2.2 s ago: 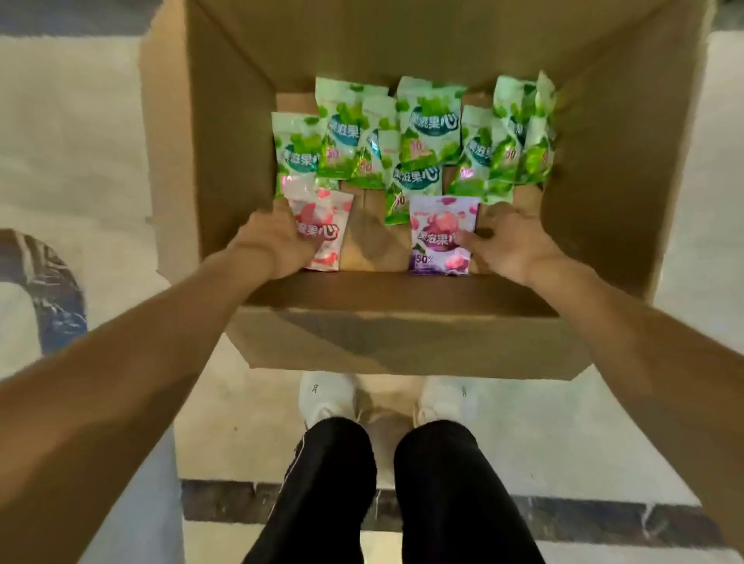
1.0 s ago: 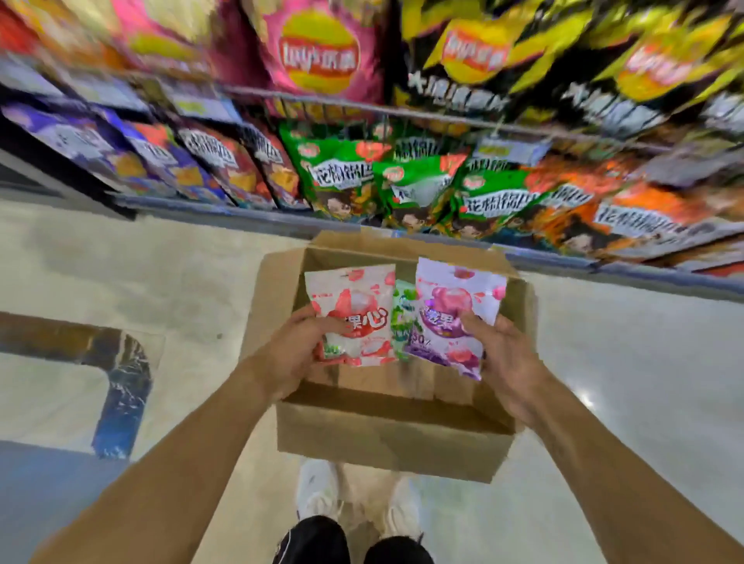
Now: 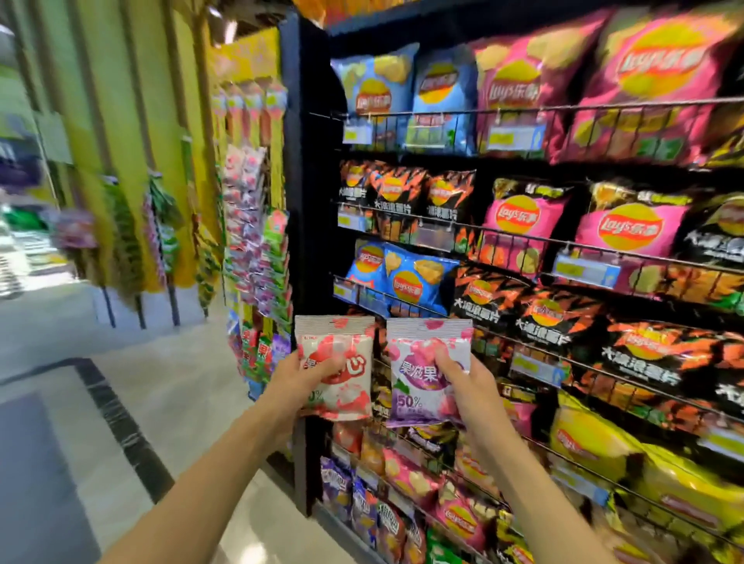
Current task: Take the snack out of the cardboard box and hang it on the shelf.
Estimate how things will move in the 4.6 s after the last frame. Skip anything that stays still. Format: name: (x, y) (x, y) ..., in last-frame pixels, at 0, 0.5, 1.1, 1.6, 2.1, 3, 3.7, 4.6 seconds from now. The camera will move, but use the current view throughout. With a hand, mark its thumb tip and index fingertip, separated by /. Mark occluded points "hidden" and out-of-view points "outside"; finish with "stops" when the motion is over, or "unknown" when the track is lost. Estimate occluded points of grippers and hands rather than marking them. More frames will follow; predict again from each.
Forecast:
pink lychee candy bag: (336, 366) (144, 303) (58, 249) (113, 213) (172, 183) (188, 131) (197, 127) (188, 137)
purple grape candy bag: (428, 371) (255, 299) (185, 255) (193, 221) (237, 198) (250, 151) (253, 149) (249, 142)
left hand: (348, 361)/(343, 351) (175, 300)/(174, 296) (87, 249)/(87, 249) (127, 216)/(126, 215) (197, 190)/(199, 188) (220, 129)/(229, 131) (228, 121)/(238, 136) (216, 131)/(230, 138)
right hand: (436, 348)/(430, 342) (246, 278)/(243, 282) (173, 236)/(182, 241) (187, 206)/(186, 213) (229, 185)/(234, 190) (243, 143)/(247, 145) (247, 141)/(249, 142) (243, 135)/(245, 136)

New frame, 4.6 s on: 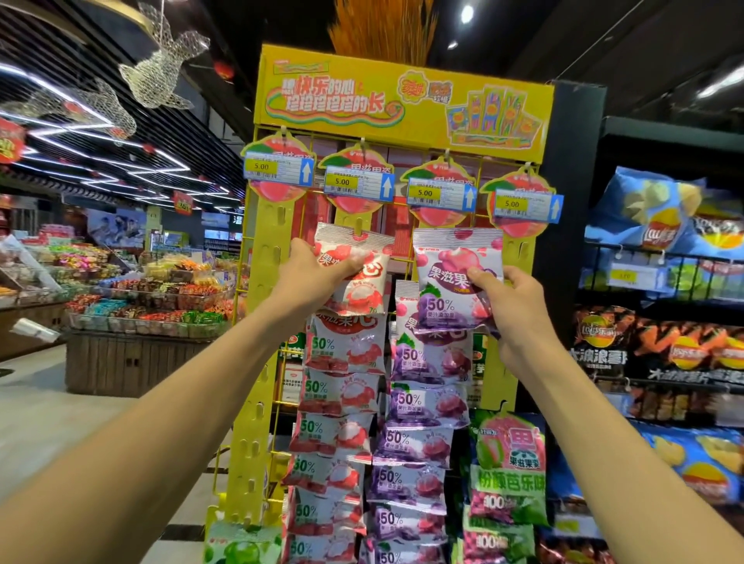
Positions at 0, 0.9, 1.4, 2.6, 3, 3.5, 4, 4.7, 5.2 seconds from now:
pink lychee candy bag: (352, 269) (355, 275) (355, 277) (348, 286) hidden hidden hidden hidden hidden
purple grape candy bag: (457, 278) (442, 285) (438, 288) (432, 283) (432, 283) hidden hidden hidden hidden
left hand: (379, 249)/(326, 254) (368, 258)/(325, 257) (356, 268)/(309, 270) outside outside unknown
right hand: (470, 267)/(472, 269) (443, 272)/(451, 284) (449, 289)/(474, 293) outside outside unknown

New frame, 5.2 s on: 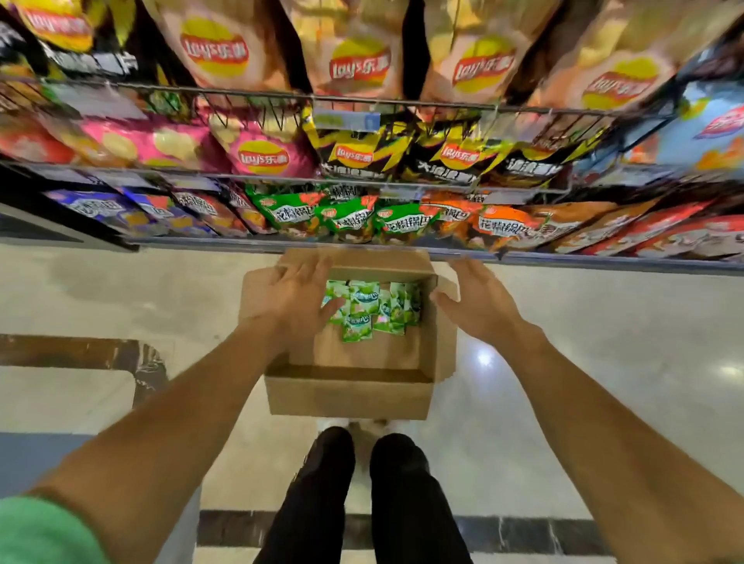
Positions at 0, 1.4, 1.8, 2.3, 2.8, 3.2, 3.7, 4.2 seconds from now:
green grape candy bag: (412, 302) (397, 302) (396, 305) (401, 299) (405, 297) (394, 301) (341, 254) hidden
green grape candy bag: (363, 298) (363, 298) (363, 298) (363, 298) (366, 295) (351, 300) (237, 271) hidden
left hand: (340, 296)/(328, 255) (324, 315)/(316, 294) (328, 317)/(320, 294) (359, 306)/(346, 295) (368, 301)/(355, 296) (351, 298)/(344, 287) (230, 272)/(215, 242) unknown
right hand: (434, 293)/(449, 262) (395, 306)/(399, 302) (383, 314)/(407, 296) (386, 307)/(411, 288) (396, 305)/(400, 299) (384, 307)/(397, 297) (296, 262)/(332, 210) unknown

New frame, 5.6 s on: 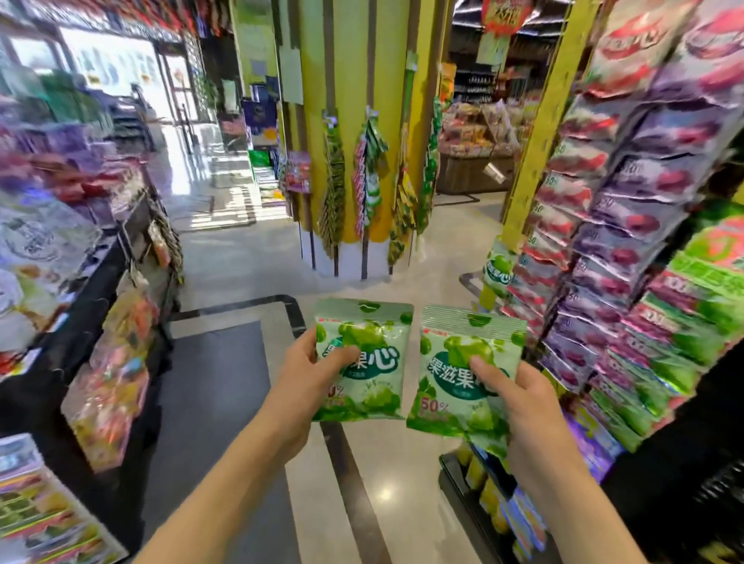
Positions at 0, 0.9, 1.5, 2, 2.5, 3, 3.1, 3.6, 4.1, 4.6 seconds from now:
green grape candy bag: (466, 377) (516, 267) (544, 276) (535, 278) (532, 280) (522, 281) (521, 281) (515, 281) (516, 233) (513, 224)
green grape candy bag: (362, 359) (458, 236) (506, 232) (502, 237) (500, 247) (493, 246) (493, 244) (496, 247) (486, 258) (486, 258)
left hand: (354, 348)/(352, 334) (458, 236)/(463, 228) (510, 230)/(513, 225) (505, 237)/(510, 233) (504, 245)/(508, 245) (497, 248)/(492, 245) (495, 246)/(489, 243) (485, 258)/(485, 256) (481, 268)/(482, 264) (474, 267)/(474, 265)
right hand: (471, 360)/(465, 349) (506, 237)/(513, 239) (538, 245)/(544, 248) (531, 246)/(538, 252) (525, 252)/(532, 256) (517, 251)/(525, 254) (517, 252)/(524, 254) (509, 252)/(520, 254) (505, 207)/(511, 210) (501, 200)/(508, 203)

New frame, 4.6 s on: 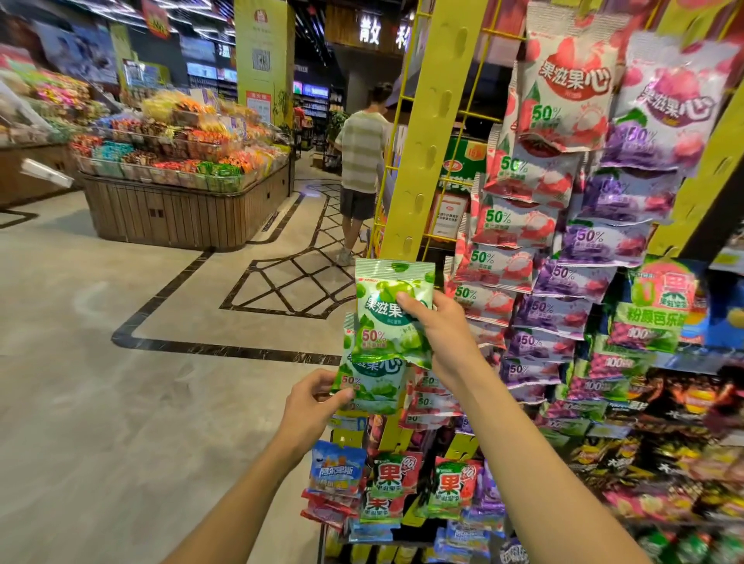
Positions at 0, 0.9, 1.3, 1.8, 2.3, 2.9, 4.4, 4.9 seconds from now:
green grape candy bag: (393, 312) (388, 332) (392, 331) (391, 322) stops
left hand: (351, 391)/(348, 387) (354, 389)/(351, 385) (363, 389)/(355, 385) (404, 463)/(388, 449) outside outside outside outside
right hand: (397, 295)/(395, 292) (390, 322)/(411, 317) (389, 338)/(418, 333) (493, 447)/(508, 422) outside outside outside outside

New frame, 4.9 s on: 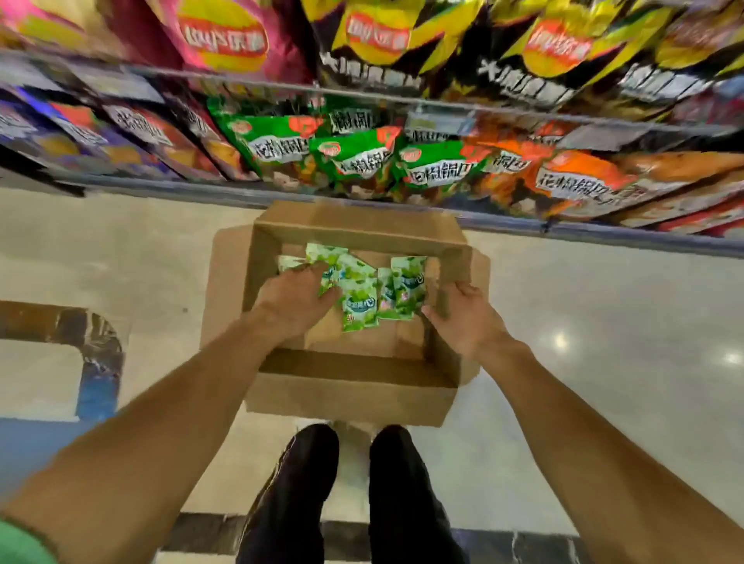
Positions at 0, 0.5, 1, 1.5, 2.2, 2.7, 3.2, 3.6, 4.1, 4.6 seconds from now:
green grape candy bag: (359, 302) (358, 310) (355, 307) (309, 288) hidden hidden hidden hidden hidden hidden
left hand: (337, 285)/(325, 266) (353, 303)/(337, 311) (355, 309)/(345, 309) (305, 285)/(301, 289) unknown
right hand: (425, 304)/(439, 281) (406, 279)/(417, 280) (397, 290)/(411, 287) (389, 276)/(404, 263) unknown

